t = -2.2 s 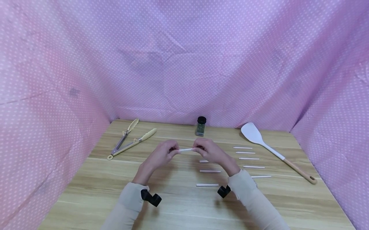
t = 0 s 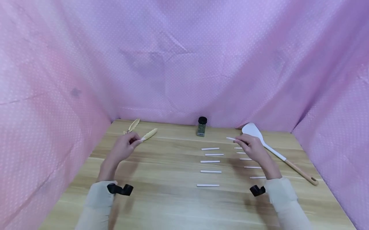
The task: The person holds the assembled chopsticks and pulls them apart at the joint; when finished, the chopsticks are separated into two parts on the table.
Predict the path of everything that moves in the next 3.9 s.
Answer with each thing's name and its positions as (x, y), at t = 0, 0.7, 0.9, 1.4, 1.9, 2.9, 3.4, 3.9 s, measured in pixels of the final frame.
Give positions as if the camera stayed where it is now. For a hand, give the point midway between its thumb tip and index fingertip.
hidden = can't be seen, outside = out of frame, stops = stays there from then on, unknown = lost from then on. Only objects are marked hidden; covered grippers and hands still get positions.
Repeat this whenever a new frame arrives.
thick white chopstick handle section: hidden (180, 157) (189, 164) (206, 183) (212, 198) (216, 200) stops
thin white chopstick tip section: hidden (240, 149) (243, 155) (250, 171) (258, 182) (259, 186) stops

